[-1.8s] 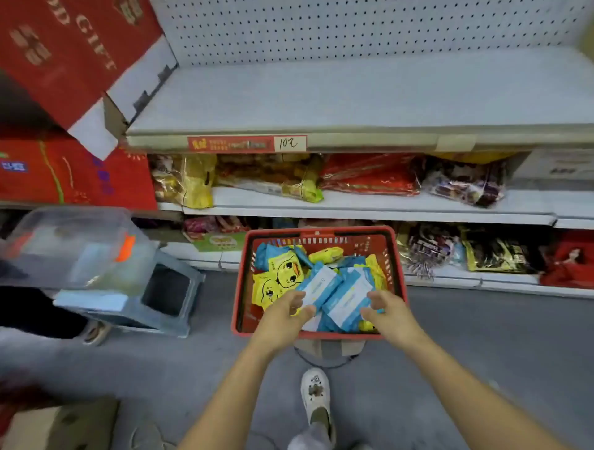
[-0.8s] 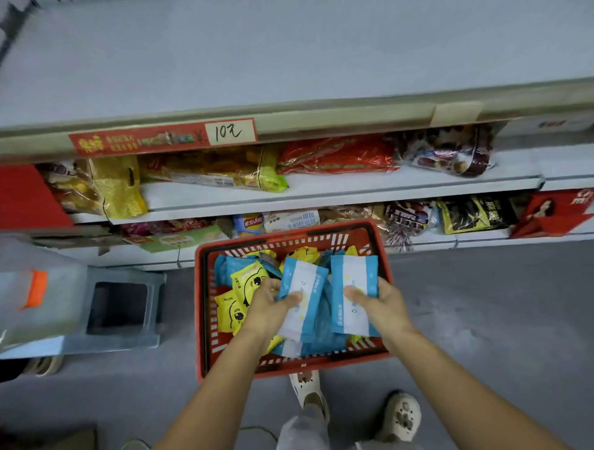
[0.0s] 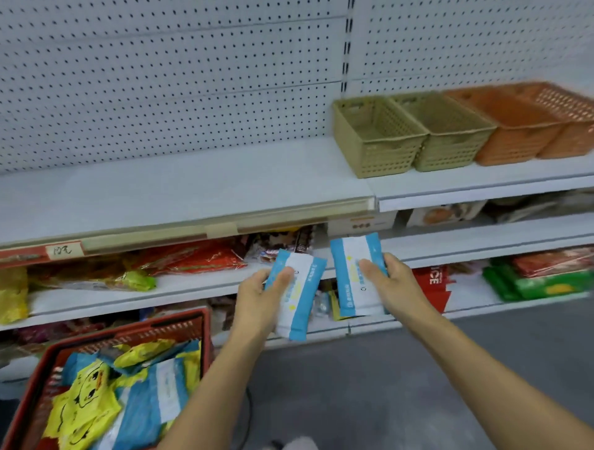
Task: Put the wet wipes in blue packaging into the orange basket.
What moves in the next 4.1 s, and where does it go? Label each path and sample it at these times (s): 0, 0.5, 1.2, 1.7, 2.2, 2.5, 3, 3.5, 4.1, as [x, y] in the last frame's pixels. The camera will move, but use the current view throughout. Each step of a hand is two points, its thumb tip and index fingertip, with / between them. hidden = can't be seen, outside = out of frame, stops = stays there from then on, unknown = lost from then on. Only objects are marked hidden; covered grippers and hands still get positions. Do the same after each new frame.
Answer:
blue and white wet wipes pack: [358, 275] [465, 164] [508, 94] [463, 126] [471, 121] stops
blue and white wet wipes pack: [297, 293] [411, 163] [465, 88] [468, 91] [486, 81] [503, 87] [487, 126] [483, 127] [539, 105]
left hand: [287, 270]/[290, 282] [408, 155]/[401, 153] [460, 89]/[446, 85] [459, 92]/[448, 90] [470, 89]/[465, 85] [481, 91]/[473, 84] [483, 106]/[465, 94] [481, 107]/[461, 98] [527, 141]/[506, 135]
right hand: [361, 260]/[361, 267] [465, 160]/[467, 155] [515, 87]/[515, 86] [475, 125]/[461, 120] [488, 66]/[478, 71] [500, 91]/[498, 93] [492, 129]/[486, 114] [484, 139]/[471, 130] [538, 151]/[527, 141]

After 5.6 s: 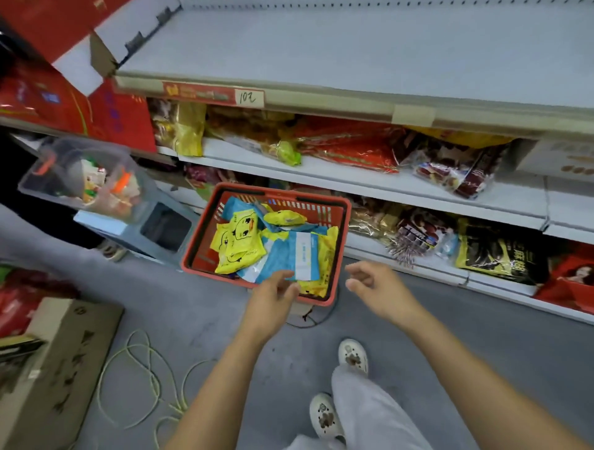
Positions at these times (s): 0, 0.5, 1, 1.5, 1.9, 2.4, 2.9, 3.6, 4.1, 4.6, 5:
blue and white wet wipes pack: [304, 256] [302, 252] [311, 250] [379, 300] outside outside outside outside outside outside outside
blue and white wet wipes pack: [278, 260] [280, 252] [276, 251] [341, 272] [553, 266] outside outside outside outside outside outside
left hand: [297, 284]/[294, 272] [287, 261]/[274, 249] [278, 252]/[273, 252] [354, 253]/[352, 257] [550, 238]/[547, 245] outside outside outside outside outside outside
right hand: [348, 283]/[342, 273] [299, 253]/[322, 240] [310, 250]/[314, 246] [376, 289]/[381, 286] outside outside outside outside outside outside outside

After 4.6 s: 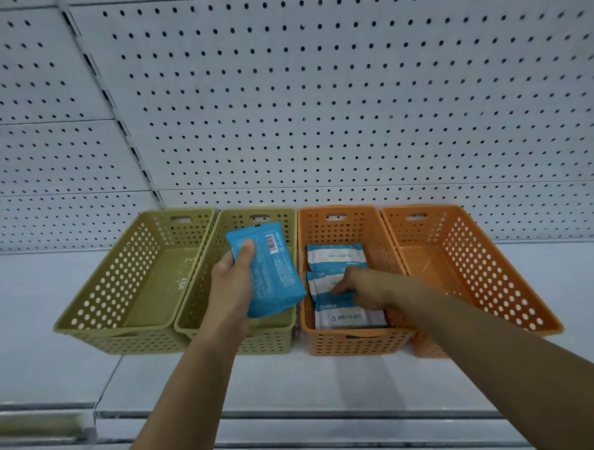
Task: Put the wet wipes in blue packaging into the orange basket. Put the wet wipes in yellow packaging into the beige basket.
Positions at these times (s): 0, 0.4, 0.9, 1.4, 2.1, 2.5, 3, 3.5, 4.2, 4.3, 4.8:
blue and white wet wipes pack: [267, 269] [310, 237] [336, 246] [335, 252] [343, 256] stops
left hand: [249, 240]/[261, 243] [289, 222]/[303, 226] [312, 264]/[302, 233] [312, 261]/[298, 231] [302, 315]/[304, 293] outside outside outside outside outside outside
right hand: [356, 294]/[327, 289] [331, 256]/[309, 226] [344, 244]/[348, 247] [333, 275]/[330, 247] [316, 327]/[312, 309] outside outside outside outside outside outside

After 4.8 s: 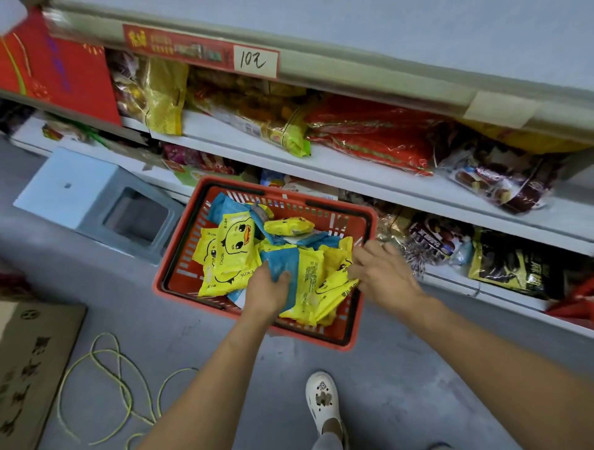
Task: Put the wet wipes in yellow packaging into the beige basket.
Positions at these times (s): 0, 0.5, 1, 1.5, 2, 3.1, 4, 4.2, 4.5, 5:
blue and white wet wipes pack: [281, 274] [505, 351] outside outside outside outside hidden outside outside outside
yellow duck-print wet wipes pack: [334, 288] [529, 306] outside outside outside outside outside stops
left hand: [284, 271]/[278, 271] [517, 299]/[493, 290] outside outside outside outside unknown
right hand: [363, 283]/[360, 283] outside outside unknown

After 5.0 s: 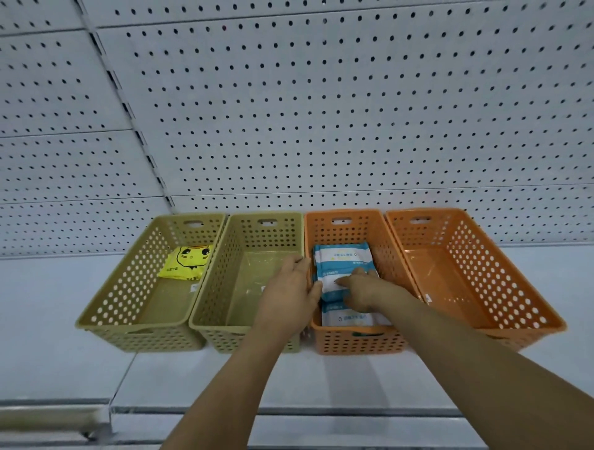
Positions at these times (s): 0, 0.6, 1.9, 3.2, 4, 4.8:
left hand: [321, 276]/[315, 255] [207, 435]/[212, 382] outside outside outside outside
right hand: [352, 297]/[338, 278] [243, 419]/[246, 384] outside outside outside outside

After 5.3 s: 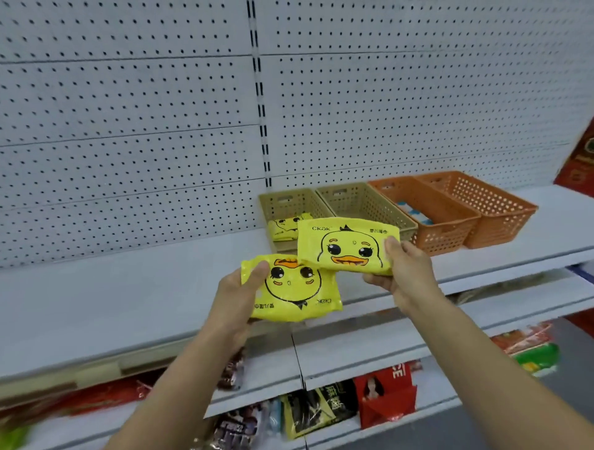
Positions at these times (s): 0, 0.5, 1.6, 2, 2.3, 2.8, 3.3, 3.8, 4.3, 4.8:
yellow duck-print wet wipes pack: [348, 246] [304, 209] [297, 235] [297, 235] [297, 235] [297, 235] [297, 235] [297, 235] [297, 235] hidden
yellow duck-print wet wipes pack: [292, 288] [250, 244] [260, 210] [296, 200] [303, 217] [306, 246] [297, 248] [306, 249] [306, 249] hidden
left hand: [266, 263]/[276, 269] [215, 233]/[229, 236] [223, 203]/[241, 205] [264, 183]/[279, 185] [269, 206]/[268, 197] [274, 227]/[276, 215] [274, 228]/[277, 215] [286, 250]/[279, 241] [273, 413]/[269, 392] outside
right hand: [387, 238]/[377, 245] [330, 203]/[321, 206] [296, 203]/[292, 205] [291, 201]/[288, 197] [298, 218]/[304, 216] [297, 246]/[291, 237] [295, 252]/[301, 256] [308, 261]/[306, 246] [312, 412]/[308, 392] outside

